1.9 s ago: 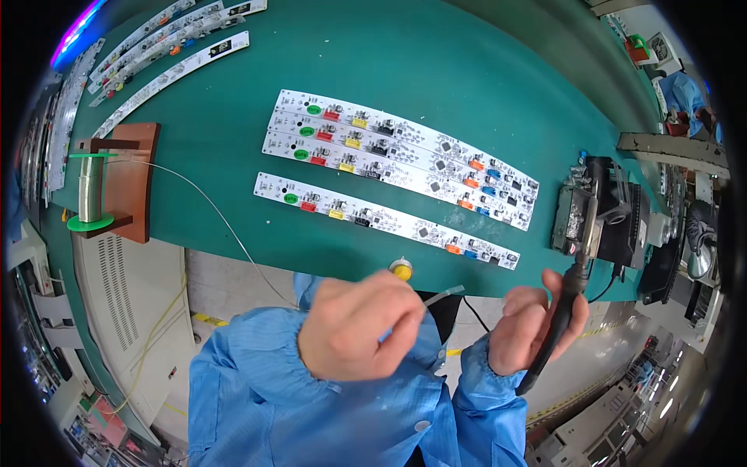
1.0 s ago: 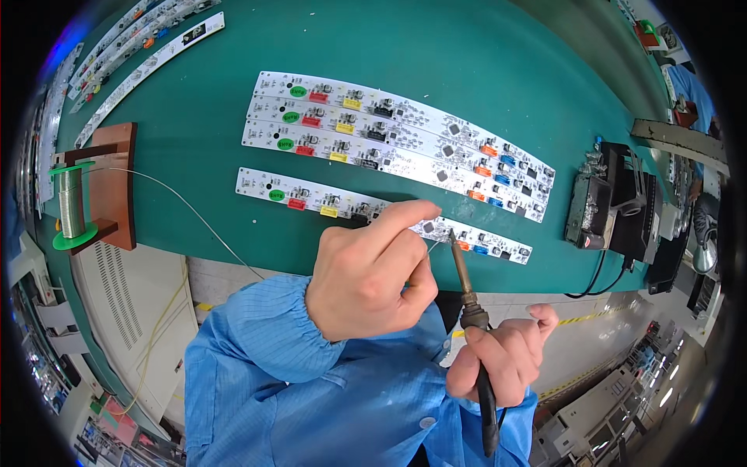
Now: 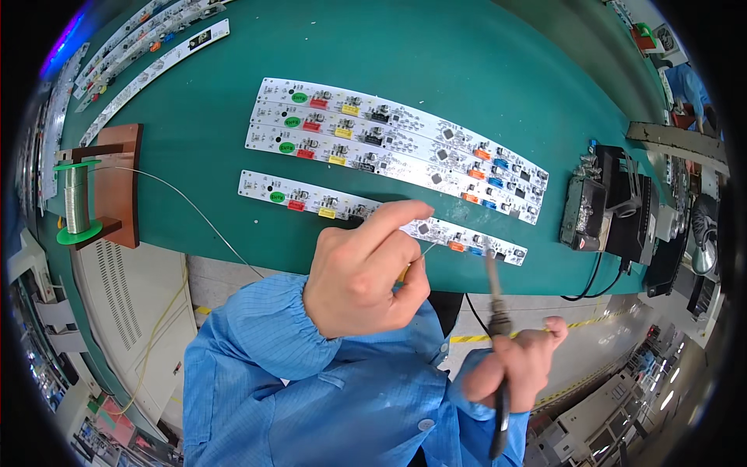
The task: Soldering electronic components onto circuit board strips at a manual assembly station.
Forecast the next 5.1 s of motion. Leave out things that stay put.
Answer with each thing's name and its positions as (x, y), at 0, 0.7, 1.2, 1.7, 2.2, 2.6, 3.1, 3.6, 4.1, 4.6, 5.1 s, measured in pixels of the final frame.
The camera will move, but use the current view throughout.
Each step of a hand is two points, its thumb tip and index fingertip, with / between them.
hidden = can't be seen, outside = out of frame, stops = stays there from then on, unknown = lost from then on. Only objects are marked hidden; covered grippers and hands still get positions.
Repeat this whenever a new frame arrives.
soldering iron: (500, 325) (579, 274) (544, 272) (577, 271) (564, 264) (574, 264) (594, 254) (563, 219) (561, 266) (563, 288) (506, 314)
solder wire: (212, 226) (234, 224) (272, 306) (272, 306) (272, 306) (272, 306) (272, 306) (272, 306) (272, 306) (215, 276) (223, 257)
white circuit board strip: (376, 212) (376, 212) (376, 212) (431, 246) (432, 248) (420, 254) (478, 2) outside hidden hidden hidden
white circuit board strip: (399, 168) (399, 168) (399, 168) (399, 168) (399, 168) (399, 168) (399, 168) (399, 168) (397, 217) (389, 219) (389, 219)
left hand: (406, 261)/(404, 262) (474, 315)/(485, 307) (239, 200)/(232, 176) (227, 214)/(225, 192) (238, 232)/(236, 211) (260, 256)/(263, 224) outside (244, 95)/(205, 127) (280, 221)/(264, 226) (372, 338)/(387, 329) (447, 352)/(450, 349)
right hand: (495, 344)/(494, 336) (559, 295)/(577, 275) (526, 264)/(558, 247) (530, 278)/(574, 280) (520, 284)/(566, 275) (538, 283)/(573, 278) (566, 279)/(595, 262) (524, 247)/(562, 220) (520, 286)/(562, 272) (512, 321)/(556, 298) (463, 339)/(511, 341)

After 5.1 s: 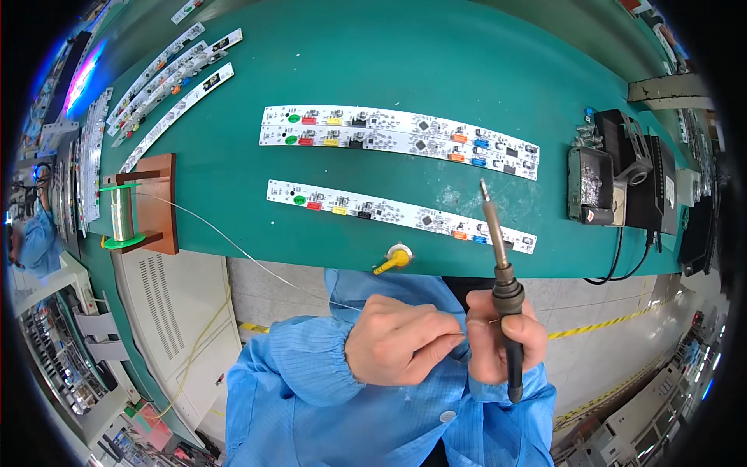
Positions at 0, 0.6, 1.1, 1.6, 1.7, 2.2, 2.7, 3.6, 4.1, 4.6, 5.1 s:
soldering iron: (507, 292) (478, 317) (468, 303) (468, 305) (467, 304) (468, 305) (585, 255) (560, 253) stops
solder wire: (251, 257) (247, 214) (250, 214) (250, 214) (249, 214) (249, 213) (252, 232) stops
left hand: (454, 336)/(454, 330) (413, 252)/(405, 256) (415, 249)/(407, 254) (416, 246)/(410, 252) (417, 245)/(410, 251) (418, 246)/(411, 252) (431, 283)/(431, 282) (469, 262)/(466, 266) stops
right hand: (469, 322)/(508, 316) (480, 337)/(477, 332) (462, 327)/(457, 313) (458, 330)/(453, 316) (460, 330)/(455, 316) (455, 333)/(452, 322) (570, 290)/(587, 266) (571, 268)/(570, 252) stops

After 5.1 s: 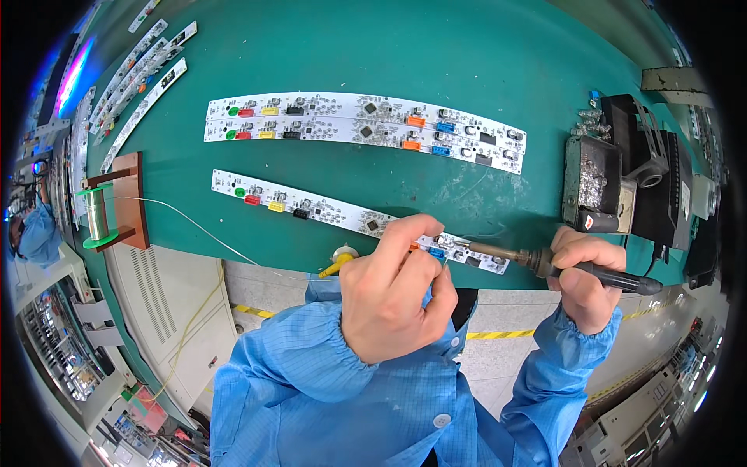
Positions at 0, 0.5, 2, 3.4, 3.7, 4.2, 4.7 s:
soldering iron: (543, 262) (588, 287) (566, 284) (612, 233) (573, 225) (540, 156) (550, 255)
solder wire: (204, 231) (205, 234) (237, 277) stops
white circuit board strip: (360, 219) (360, 219) (374, 235) (321, 65) outside outside hidden
white circuit board strip: (366, 132) (366, 132) (366, 132) (366, 132) (366, 132) (365, 130) (355, 217)
white circuit board strip: (369, 107) (369, 107) (369, 107) (369, 107) (369, 107) (369, 108) (365, 125)
left hand: (435, 269)/(428, 278) (434, 271)/(427, 277) (192, 197)/(197, 181) (145, 121)/(160, 117) outside (227, 128)/(212, 130) (300, 296)/(302, 285)
right hand: (564, 281)/(558, 262) (590, 317)/(594, 288) (511, 285)/(563, 300) (575, 267)/(612, 234) (535, 263)/(576, 231) (497, 205)/(542, 159) (500, 282)/(552, 259)

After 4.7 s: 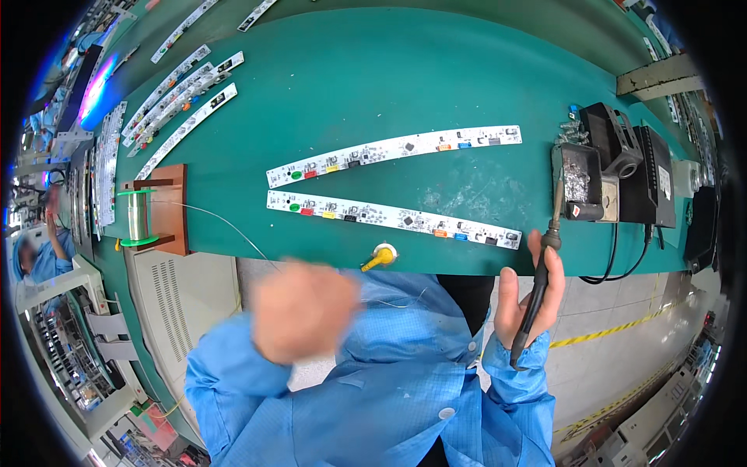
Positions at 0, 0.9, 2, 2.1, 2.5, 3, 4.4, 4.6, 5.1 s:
soldering iron: (550, 243) (557, 263) (403, 280) (391, 276) (417, 275) (554, 228) (560, 242) (572, 236) (571, 228)
solder wire: (245, 238) (259, 229) (194, 223) stops
white circuit board strip: (394, 218) (394, 218) (390, 227) (387, 228) (387, 227) (405, 230) (383, 251) (396, 247) (405, 244)
left hand: (344, 290)/(350, 275) (425, 316)/(432, 302) (299, 227)/(283, 229) (301, 227)/(284, 228) (305, 227)/(288, 227) (287, 221)/(274, 227) (254, 262)/(244, 236) (267, 263)/(260, 242) (274, 266)/(264, 246)
right hand: (511, 273)/(551, 245) (520, 298)/(559, 274) (408, 304)/(405, 291) (397, 298)/(390, 288) (429, 301)/(426, 280) (524, 254)/(550, 231) (521, 274)/(564, 257) (535, 267)/(571, 248) (544, 259)/(572, 237)

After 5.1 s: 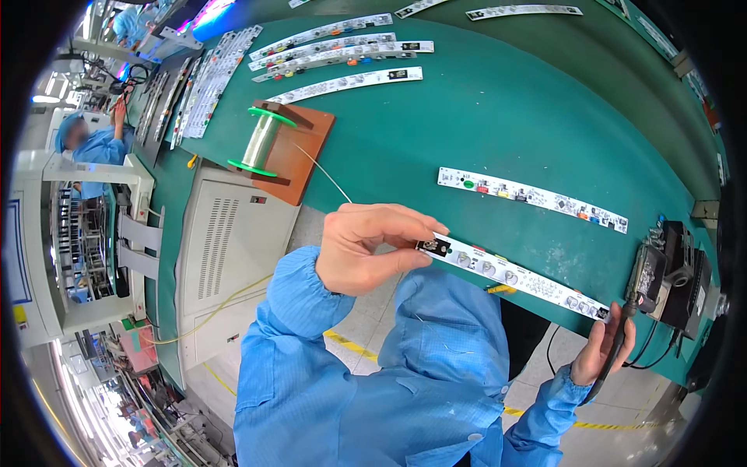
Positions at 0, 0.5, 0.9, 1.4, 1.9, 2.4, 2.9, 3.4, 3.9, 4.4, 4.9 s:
soldering iron: (627, 311) (626, 310) (630, 308) (633, 304) (635, 299) (615, 296) (618, 287) (633, 311) (590, 338) (623, 320) (617, 316)
solder wire: (333, 181) (333, 181) (333, 181) (333, 181) (333, 181) (333, 181) (332, 252) (359, 236) (413, 264) (441, 218) (440, 219)
white circuit board strip: (522, 280) (527, 283) (550, 286) (572, 15) (586, 24) hidden hidden hidden hidden hidden hidden
white circuit board strip: (537, 197) (537, 197) (537, 197) (537, 197) (539, 198) (508, 259) (511, 261) stops
left hand: (420, 259)/(429, 238) (420, 254)/(432, 245) (410, 236)/(426, 213) (508, 15)/(501, 18) (482, 209)/(493, 185) (459, 322)/(486, 311) (431, 357)/(426, 350) (441, 373)/(434, 374) (539, 371)/(534, 368) (556, 312)/(553, 314) (554, 309)/(550, 313)
right hand: (599, 329)/(626, 318) (599, 328)/(625, 317) (609, 328)/(633, 315) (603, 320)/(634, 312) (609, 316)/(636, 304) (584, 309)/(609, 299) (592, 302)/(614, 288) (595, 328)/(626, 315) (557, 363)/(597, 355) (637, 333)/(632, 318) (628, 325)/(624, 313)

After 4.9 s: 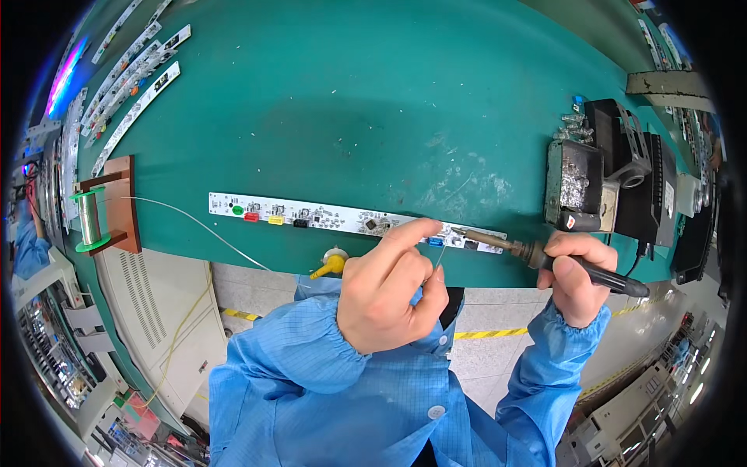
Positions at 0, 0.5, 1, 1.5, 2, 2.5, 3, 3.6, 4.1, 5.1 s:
soldering iron: (538, 255) (538, 250) (538, 251) (577, 279) (573, 270) (536, 253) (559, 253) (539, 250) (558, 239) (560, 244)
solder wire: (208, 229) (211, 231) (212, 231) (215, 234) (217, 233) (262, 266) stops
white circuit board strip: (358, 221) (358, 221) (358, 221) (358, 221) (358, 221) (354, 212) (352, 228) (355, 227) (355, 230) outside
left hand: (430, 268)/(418, 280) (433, 264)/(424, 274) (434, 265)/(424, 275) (434, 266)/(422, 276) (435, 286)/(426, 272) (220, 216)/(208, 194) (197, 230)/(193, 207) (201, 224)/(197, 207) (207, 237)/(205, 213) (138, 105)/(144, 86)
right hand: (559, 266)/(550, 246) (560, 256)/(551, 241) (560, 256)/(552, 241) (592, 324)/(589, 286) (557, 301)/(583, 266) (519, 246)/(549, 223) (512, 260)/(549, 266) (498, 263)/(542, 269) (522, 260)/(559, 251) (537, 259)/(568, 236)

